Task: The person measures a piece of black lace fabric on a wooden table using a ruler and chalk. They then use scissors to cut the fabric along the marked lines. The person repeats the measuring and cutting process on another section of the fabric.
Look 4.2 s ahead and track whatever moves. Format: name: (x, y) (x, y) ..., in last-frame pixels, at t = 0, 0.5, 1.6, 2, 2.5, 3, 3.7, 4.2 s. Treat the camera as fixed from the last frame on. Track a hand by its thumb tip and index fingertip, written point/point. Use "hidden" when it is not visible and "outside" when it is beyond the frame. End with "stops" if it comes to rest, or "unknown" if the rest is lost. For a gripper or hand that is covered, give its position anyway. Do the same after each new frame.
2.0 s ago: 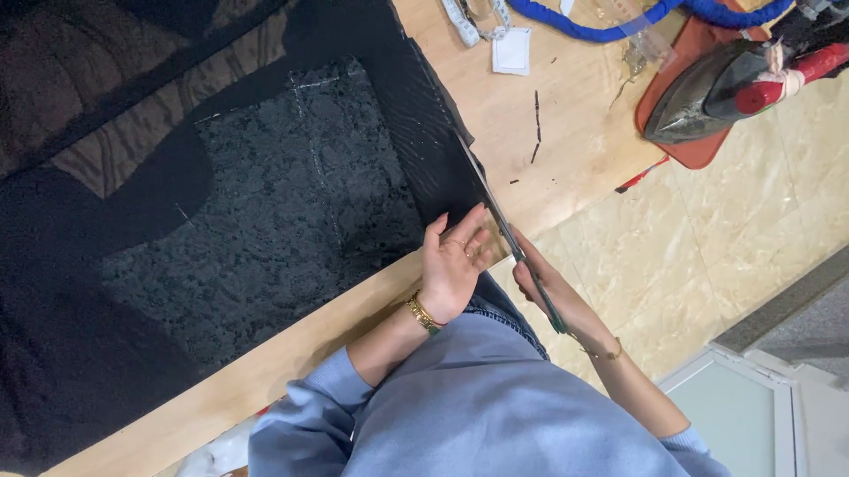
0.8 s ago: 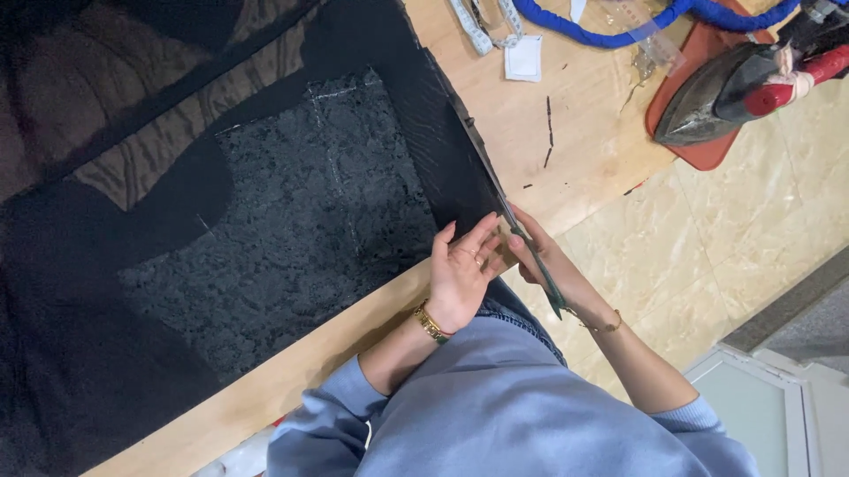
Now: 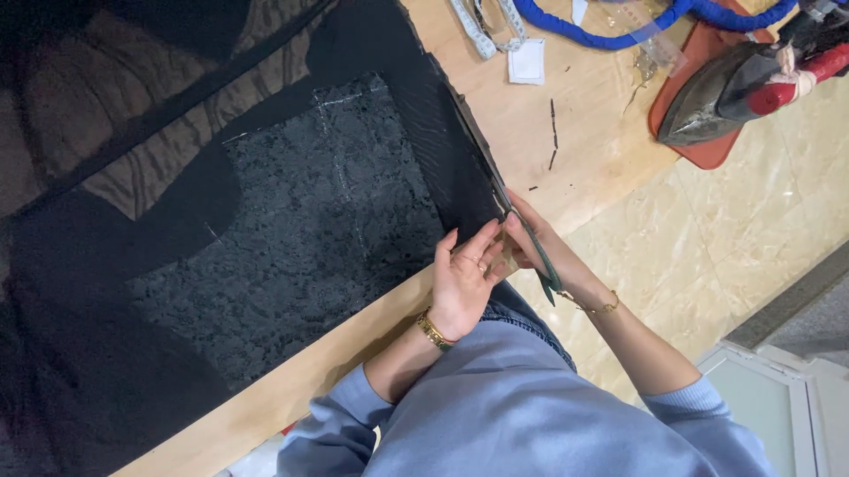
green-handled scissors: (505, 205) (497, 185) (489, 174) (497, 173) (557, 211) (514, 155) (506, 153) (520, 133)
left hand: (454, 229)/(496, 218) (452, 231)/(494, 220) (451, 232)/(493, 219) (456, 229)/(495, 216) (477, 233)/(501, 216) (400, 311)/(405, 282) (216, 366)/(192, 375) (285, 327)/(255, 328)
right hand: (499, 209)/(493, 184) (493, 196)/(492, 172) (479, 177)/(483, 153) (500, 181)/(493, 162) (568, 227)/(546, 194) (522, 189)/(522, 131) (518, 194)/(524, 147) (526, 177)/(546, 128)

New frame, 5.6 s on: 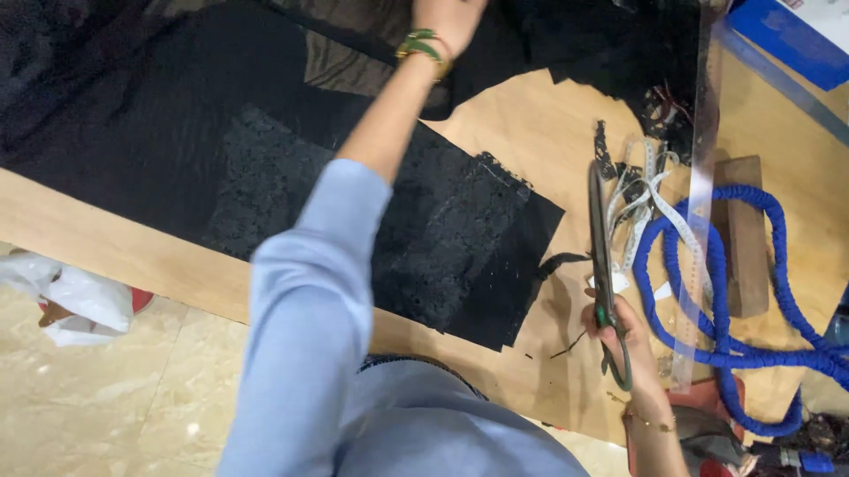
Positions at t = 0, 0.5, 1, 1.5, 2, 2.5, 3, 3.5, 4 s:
green-handled scissors: (604, 291) (597, 201) (577, 97) (528, 34) (507, 29) stops
right hand: (600, 324)/(585, 291) (603, 219)/(585, 194) (585, 103)/(557, 107) (553, 38)/(514, 37) (530, 36)/(493, 36) (531, 43)/(496, 40) (531, 49)/(497, 40) (534, 46)/(499, 39) (531, 42)/(499, 34)

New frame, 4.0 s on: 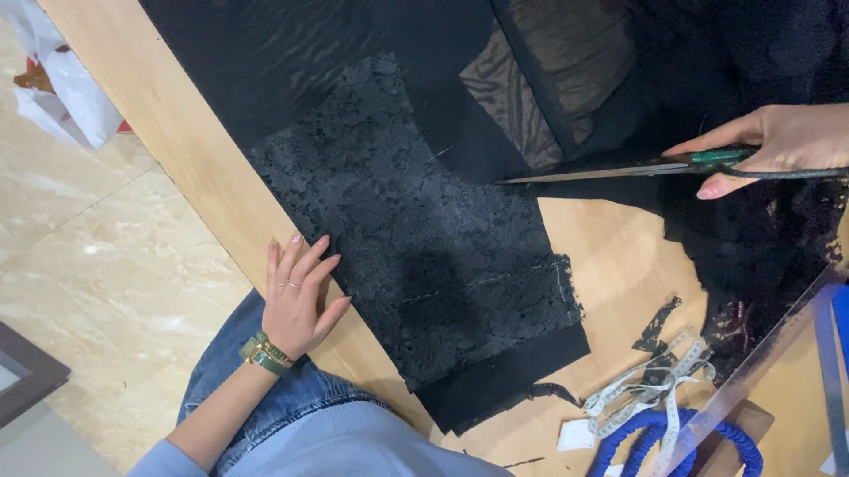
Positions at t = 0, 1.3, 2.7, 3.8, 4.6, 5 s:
green-handled scissors: (679, 167) (659, 187) (645, 228) (600, 245) (593, 240) (592, 244)
right hand: (695, 194)/(663, 157) (672, 210)/(644, 179) (644, 250)/(631, 215) (614, 266)/(579, 245) (605, 263)/(584, 234) (596, 268)/(577, 247)

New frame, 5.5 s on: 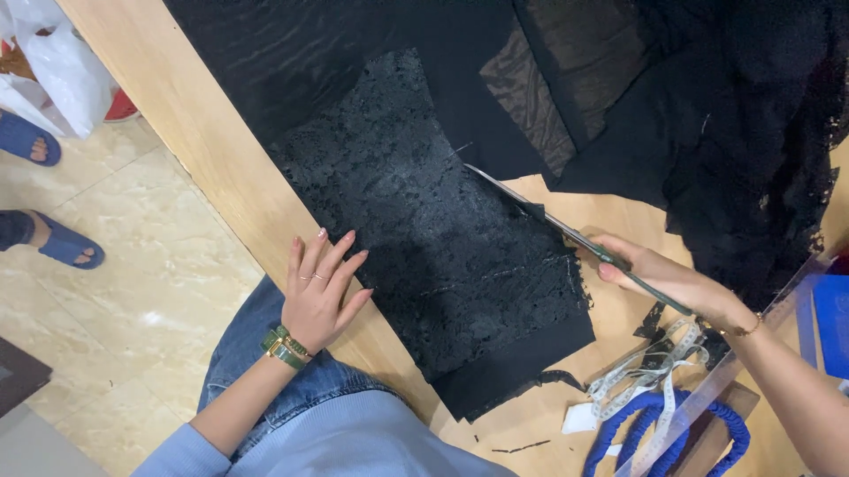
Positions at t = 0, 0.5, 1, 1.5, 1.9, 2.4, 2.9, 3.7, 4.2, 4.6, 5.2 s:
green-handled scissors: (588, 245) (572, 247) (563, 246) (557, 248) (584, 276) (649, 250) (650, 236) (631, 231) stops
left hand: (372, 285)/(365, 252) (372, 284)/(365, 251) (372, 283)/(365, 251) (373, 284)/(368, 250) (369, 286)/(364, 252) (365, 294)/(364, 265) (328, 275)/(332, 243) (297, 157)/(266, 131) (297, 153)/(266, 134) (295, 150)/(276, 140) (229, 101)/(199, 61)
right hand: (593, 268)/(572, 245) (582, 270)/(561, 267) (572, 267)/(550, 256) (569, 261)/(546, 260) (588, 299)/(569, 287) (618, 268)/(660, 254) (616, 291)/(662, 286) (605, 433)/(601, 451) (606, 428)/(606, 447) (599, 430)/(602, 450) (604, 440)/(612, 454)

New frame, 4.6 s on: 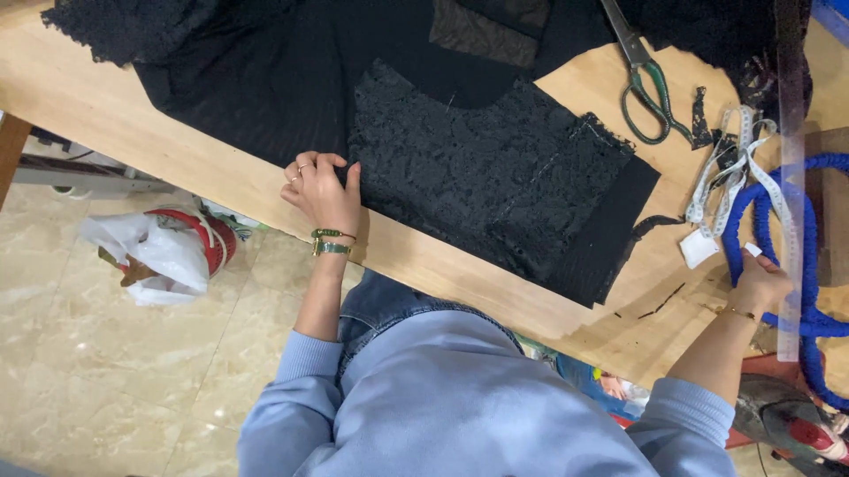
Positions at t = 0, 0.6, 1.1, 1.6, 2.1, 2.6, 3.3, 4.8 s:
black lace pattern piece: (484, 166) (484, 166) (486, 168) (485, 167) (511, 174) (527, 174) (548, 180) (482, 193)
long clear ruler: (792, 172) (792, 172) (792, 172) (792, 172) (785, 169) (803, 173) (801, 169) (353, 221)
small white triangular chalk: (752, 249) (757, 254) (765, 260) (773, 263) (768, 260) (788, 261) (765, 252) (492, 148)
left hand: (356, 166)/(342, 165) (303, 154)/(273, 142) (361, 149)/(342, 150) (387, 152)/(382, 153) (522, 240)/(520, 227) (484, 174)/(463, 138) (514, 171)/(510, 149) (342, 277)/(340, 279)
right hand: (742, 249)/(757, 262) (751, 252)/(767, 258) (763, 260)/(774, 262) (776, 259)/(780, 268) (770, 254)/(775, 263) (796, 259)/(786, 276) (769, 252)/(768, 257) (499, 153)/(500, 145)

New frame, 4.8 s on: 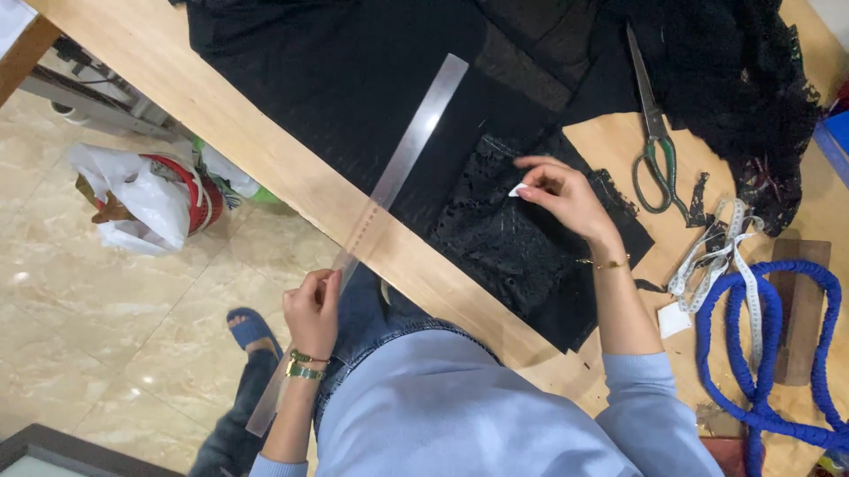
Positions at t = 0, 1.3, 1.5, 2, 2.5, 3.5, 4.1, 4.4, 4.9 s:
black lace pattern piece: (511, 232) (523, 196) stops
large sheer black fabric: (418, 80) (420, 77) (424, 75) (390, 75) stops
small white triangular chalk: (517, 191) (520, 92) (532, 108) (420, 266) (403, 246) (406, 228) (440, 209) (462, 207) (337, 303)
left hand: (337, 276)/(335, 278) (352, 268)/(351, 268) (354, 259)/(352, 259) (355, 255)/(339, 256) (355, 257)/(339, 256) (356, 253)/(338, 248) (415, 179)/(428, 166) (418, 189)/(430, 167) (418, 187)/(430, 168)
right hand: (519, 197)/(522, 189) (523, 90)/(528, 94) (533, 108)/(538, 111) (412, 270)/(419, 266) (395, 251)/(404, 246) (396, 232)/(409, 231) (439, 213)/(442, 213) (463, 208)/(465, 207) (328, 306)/(333, 301)

